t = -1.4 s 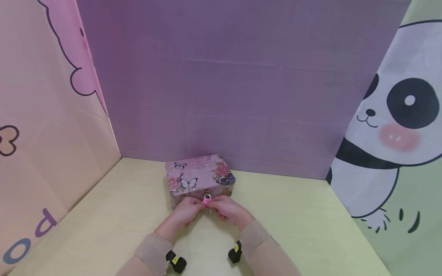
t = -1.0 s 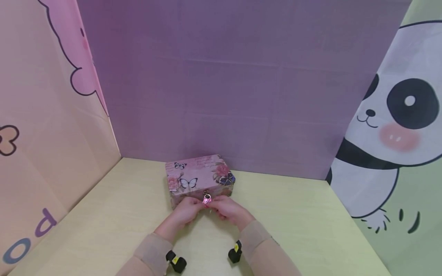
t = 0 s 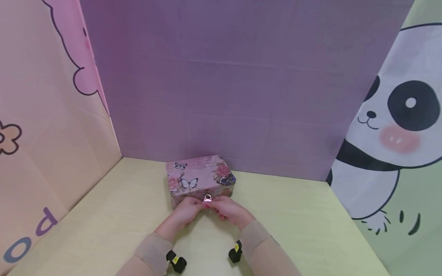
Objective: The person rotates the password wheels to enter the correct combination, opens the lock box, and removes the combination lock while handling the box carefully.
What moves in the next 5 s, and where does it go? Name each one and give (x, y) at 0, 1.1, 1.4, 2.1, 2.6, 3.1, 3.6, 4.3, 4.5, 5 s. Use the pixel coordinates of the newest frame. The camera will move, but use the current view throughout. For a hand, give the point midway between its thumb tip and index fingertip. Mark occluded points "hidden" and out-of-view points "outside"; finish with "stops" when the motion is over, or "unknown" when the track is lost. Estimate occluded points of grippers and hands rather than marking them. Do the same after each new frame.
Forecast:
right hand: (207, 206) (222, 198) (222, 198) (216, 198) (211, 202) (208, 205) stops

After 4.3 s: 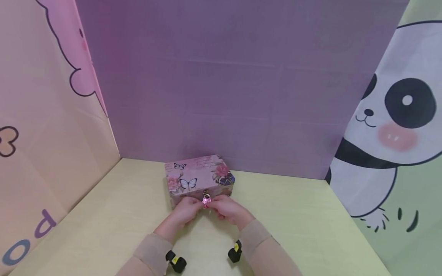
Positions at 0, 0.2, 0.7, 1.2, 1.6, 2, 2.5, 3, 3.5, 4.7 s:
right hand: (207, 206) (207, 206) (207, 206) (207, 205) (211, 200) (216, 197) (214, 198) (207, 204) stops

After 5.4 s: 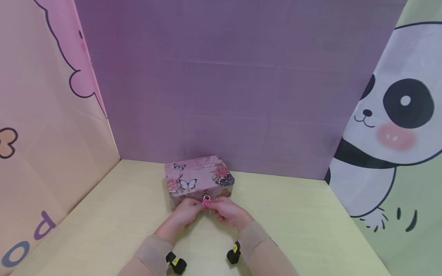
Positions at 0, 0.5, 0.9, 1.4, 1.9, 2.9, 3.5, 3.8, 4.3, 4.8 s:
right hand: (207, 207) (207, 207) (207, 206) (207, 206) (218, 199) (213, 203) (206, 207) stops

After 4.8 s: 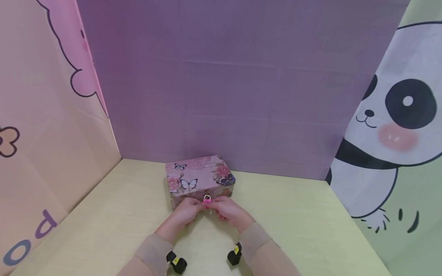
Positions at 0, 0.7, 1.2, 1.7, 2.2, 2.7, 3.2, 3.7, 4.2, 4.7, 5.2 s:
right hand: (207, 207) (207, 207) (213, 201) (219, 200) (215, 200) (209, 205) stops

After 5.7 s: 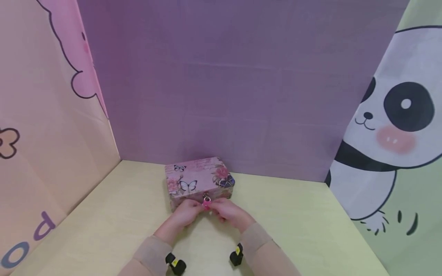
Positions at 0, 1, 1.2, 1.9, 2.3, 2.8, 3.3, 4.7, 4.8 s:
right hand: (207, 207) (216, 203) (214, 203) (208, 207) (206, 208) (206, 208) (206, 208) (213, 201) (215, 201)

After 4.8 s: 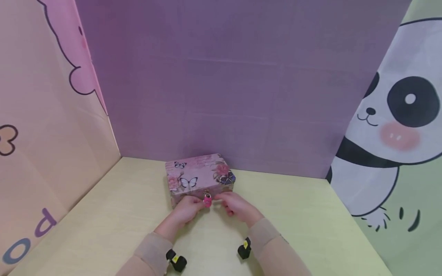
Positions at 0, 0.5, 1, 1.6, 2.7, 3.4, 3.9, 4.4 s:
right hand: (215, 197) (218, 198) (213, 201) (208, 205) (208, 205) (208, 204) (208, 203) (213, 199)

